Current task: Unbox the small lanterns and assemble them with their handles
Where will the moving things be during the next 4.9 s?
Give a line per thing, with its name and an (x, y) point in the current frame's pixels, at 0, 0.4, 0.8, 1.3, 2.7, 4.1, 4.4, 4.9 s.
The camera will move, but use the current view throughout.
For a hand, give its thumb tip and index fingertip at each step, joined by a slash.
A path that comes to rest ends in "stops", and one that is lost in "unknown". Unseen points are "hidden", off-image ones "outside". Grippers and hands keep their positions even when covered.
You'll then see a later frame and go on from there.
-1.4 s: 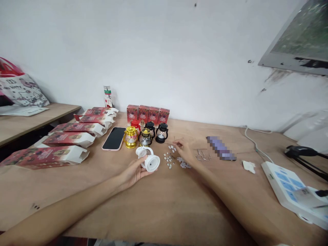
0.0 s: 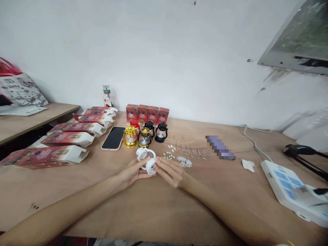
left hand: (152, 157)/(153, 159) (150, 156)/(153, 158) (152, 156)/(153, 158) (150, 155)/(152, 158) (152, 157)/(154, 161) (151, 165)/(150, 154) (153, 169)/(148, 153) (146, 157)/(146, 154)
right hand: (158, 170)/(155, 167) (156, 171)/(153, 168) (154, 173)/(153, 172) (155, 172)/(152, 169) (156, 167)/(155, 168) (158, 166)/(162, 164) (156, 166)/(155, 163) (153, 167)/(155, 165)

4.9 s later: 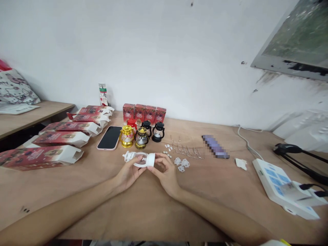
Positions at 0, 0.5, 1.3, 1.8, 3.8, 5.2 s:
white mini lantern: (140, 160) (140, 158) (155, 146) (167, 135) (157, 137) (157, 137)
red lantern box: (160, 115) (160, 115) (160, 115) (160, 115) (183, 103) (146, 163)
left hand: (143, 157)/(143, 154) (144, 156)/(141, 154) (156, 152)/(151, 138) (163, 143)/(162, 132) unknown
right hand: (149, 167)/(152, 165) (149, 164)/(153, 164) (155, 172)/(152, 168) (149, 170)/(158, 158) (191, 99)/(194, 99) (162, 161)/(156, 147)

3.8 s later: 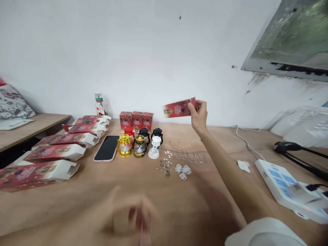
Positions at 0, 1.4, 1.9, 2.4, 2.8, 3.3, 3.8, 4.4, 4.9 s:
red lantern box: (179, 109) (145, 174) (143, 171) (143, 170) (145, 176) (135, 167) (126, 155) (133, 164) (138, 172)
bronze mini lantern: hidden hidden hidden hidden hidden (169, 154) (158, 177) stops
right hand: (187, 105)/(190, 104) (163, 171)/(155, 156) (163, 170)/(154, 166) (161, 168)/(157, 169) (157, 168)/(154, 174) (191, 146)/(189, 146) (161, 165)/(160, 169) (154, 184)/(158, 173) (153, 214)/(156, 206)

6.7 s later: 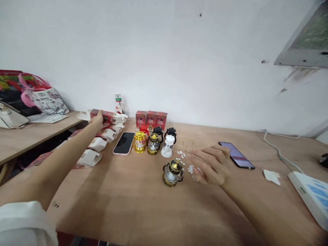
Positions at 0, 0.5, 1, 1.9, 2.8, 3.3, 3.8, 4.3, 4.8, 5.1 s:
bronze mini lantern: (173, 173) (173, 173) (173, 173) (163, 163) (164, 171) (164, 170) (161, 163) (160, 163) (161, 174) (156, 180)
thin wire lantern handle: hidden hidden hidden (176, 160) (174, 159) (184, 153) (194, 144) hidden hidden hidden
white battery cover: hidden hidden hidden hidden hidden hidden hidden hidden (151, 177) (157, 181)
right hand: (191, 166)/(187, 162) (184, 161)/(181, 161) (172, 181)/(165, 167) (177, 165)/(175, 166) (178, 157)/(179, 163) (186, 145)/(181, 145) (196, 144)/(193, 144) (197, 140)/(193, 139) (165, 185)/(162, 168) (166, 188)/(162, 172)

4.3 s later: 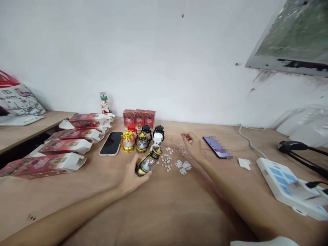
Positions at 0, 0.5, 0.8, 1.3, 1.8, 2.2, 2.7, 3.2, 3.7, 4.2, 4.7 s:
bronze mini lantern: (148, 162) (149, 173) (144, 179) (147, 178) (144, 170) (145, 171) (145, 171) (144, 172) (145, 173) (148, 173) (144, 167)
white battery cover: hidden (139, 177) (145, 179) (151, 179) (147, 169) (147, 171) (147, 171) (148, 172) (149, 173) (152, 174) (177, 162)
left hand: (150, 171)/(145, 164) (150, 178)/(146, 165) (149, 179)/(145, 168) (148, 179)/(151, 172) (147, 174)/(145, 163) (146, 175)/(146, 164) (146, 175)/(146, 164) (148, 175)/(146, 166) (147, 175)/(147, 168) (145, 176)/(149, 168) (145, 172)/(145, 162)
right hand: (183, 137)/(180, 136) (153, 182)/(149, 166) (154, 185)/(150, 170) (155, 176)/(153, 179) (173, 157)/(173, 159) (173, 151)/(173, 153) (165, 150)/(164, 151) (151, 177)/(149, 174) (152, 173)/(151, 176) (157, 175)/(155, 181) (179, 162)/(184, 166)

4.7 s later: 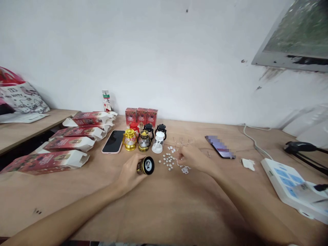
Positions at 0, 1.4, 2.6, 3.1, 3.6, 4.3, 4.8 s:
bronze mini lantern: (146, 165) (148, 172) (149, 169) (144, 164) (144, 164) (146, 162) (139, 154)
left hand: (147, 170)/(147, 160) (149, 173)/(151, 166) (147, 172)/(153, 160) (120, 145)/(115, 140) (136, 168)/(138, 154) (142, 162)/(147, 156) (135, 157)/(141, 150)
right hand: (181, 160)/(186, 165) (156, 171)/(152, 173) (154, 169)/(153, 171) (155, 166)/(155, 169) (156, 166)/(155, 169) (157, 168)/(156, 165) (146, 184)/(146, 169)

